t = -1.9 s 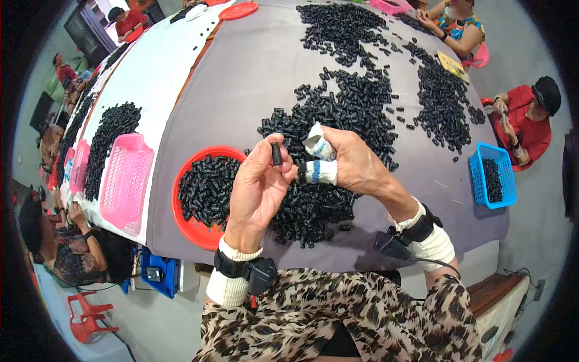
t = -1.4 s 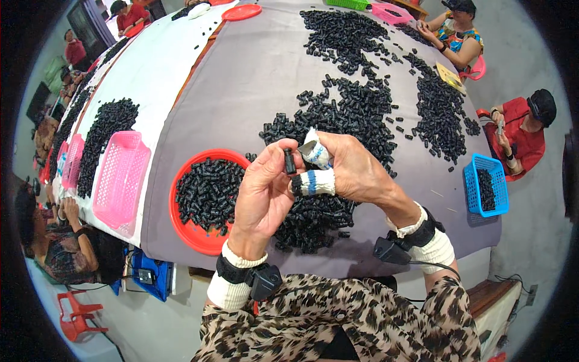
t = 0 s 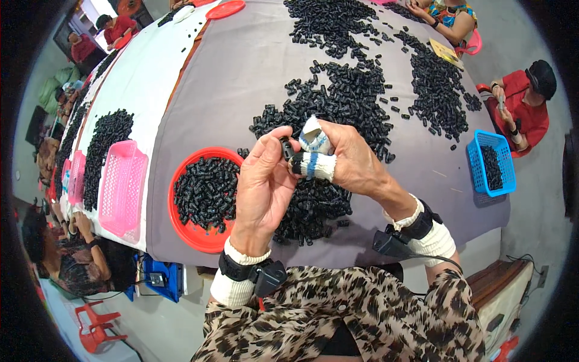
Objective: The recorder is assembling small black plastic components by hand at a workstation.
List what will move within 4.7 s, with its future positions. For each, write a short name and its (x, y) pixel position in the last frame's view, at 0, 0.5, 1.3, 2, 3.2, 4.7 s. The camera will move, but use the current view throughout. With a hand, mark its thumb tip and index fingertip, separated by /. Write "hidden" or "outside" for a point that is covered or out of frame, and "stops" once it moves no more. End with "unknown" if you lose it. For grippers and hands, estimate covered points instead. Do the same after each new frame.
small black plastic cylinder: (288, 150) (296, 149) (296, 153) (299, 161) stops
small metal trimming knife: (311, 138) (321, 140) (318, 143) (304, 146) (304, 149) (305, 153)
left hand: (265, 140)/(282, 128) (281, 146)/(293, 128) (286, 152)/(296, 132) (287, 157)/(296, 136) stops
right hand: (296, 160)/(302, 149) (307, 161)/(309, 150) (304, 166)/(307, 152) (303, 181)/(308, 156) (304, 183)/(310, 165) (307, 178)/(305, 158)

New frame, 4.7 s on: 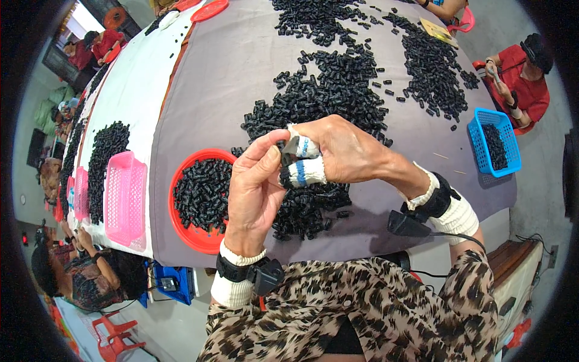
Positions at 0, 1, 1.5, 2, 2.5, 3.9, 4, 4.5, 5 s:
small black plastic cylinder: (284, 154) (284, 154) (284, 157) (285, 156) (256, 155) hidden hidden hidden hidden
small black plastic cylinder: hidden hidden hidden hidden hidden (281, 152) (278, 151) (266, 141) (272, 146)
small metal trimming knife: (291, 146) (291, 149) (291, 139) (290, 142) (284, 157) (299, 132) (296, 130) (289, 121) (296, 130)
left hand: (273, 150)/(284, 130) (273, 149)/(282, 130) (277, 147)/(281, 131) (272, 149)/(282, 132) (243, 151)/(251, 134) (282, 161)/(278, 143) (280, 158)/(276, 143) (253, 145)/(255, 124) (257, 144)/(267, 122)
right hand: (296, 172)/(292, 151) (292, 172)/(292, 151) (288, 170)/(297, 148) (289, 173)/(300, 157) (292, 181)/(293, 166) (289, 150)/(283, 133) (285, 150)/(280, 135) (282, 150)/(279, 137) (284, 173)/(293, 144)

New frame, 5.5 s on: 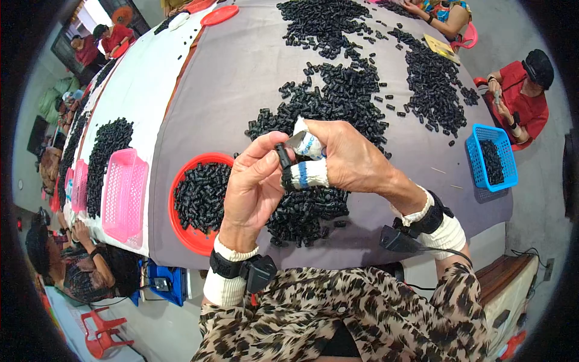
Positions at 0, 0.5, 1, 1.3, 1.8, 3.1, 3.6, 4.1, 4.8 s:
small black plastic cylinder: (283, 156) (284, 156) (281, 155) (282, 157) (285, 161) (289, 164) stops
small metal trimming knife: (296, 140) (289, 141) (292, 138) (289, 140) (288, 145) (294, 150) (290, 154) (290, 156) (291, 147)
left hand: (268, 153)/(281, 134) (274, 150)/(278, 135) (272, 156)/(278, 131) (267, 156)/(275, 132) (271, 158)/(278, 138) (275, 158)/(285, 141) (275, 161)/(283, 143) (277, 160)/(283, 144) (283, 155)/(284, 140)
right hand: (288, 180)/(298, 157) (280, 173)/(296, 150) (286, 167)/(302, 145) (284, 173)/(298, 152) (289, 178)/(299, 159) (293, 182)/(304, 163) (292, 184)/(308, 163) (296, 179)/(298, 161) (290, 176)/(300, 155)

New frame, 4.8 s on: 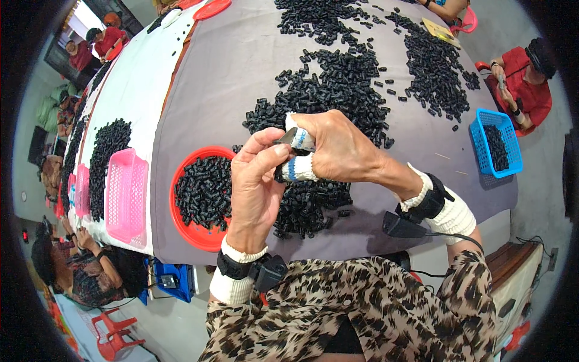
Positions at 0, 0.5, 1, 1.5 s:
left hand: (279, 146)/(279, 130) (271, 149)/(280, 132) (272, 148)/(279, 132) (261, 149)/(270, 132)

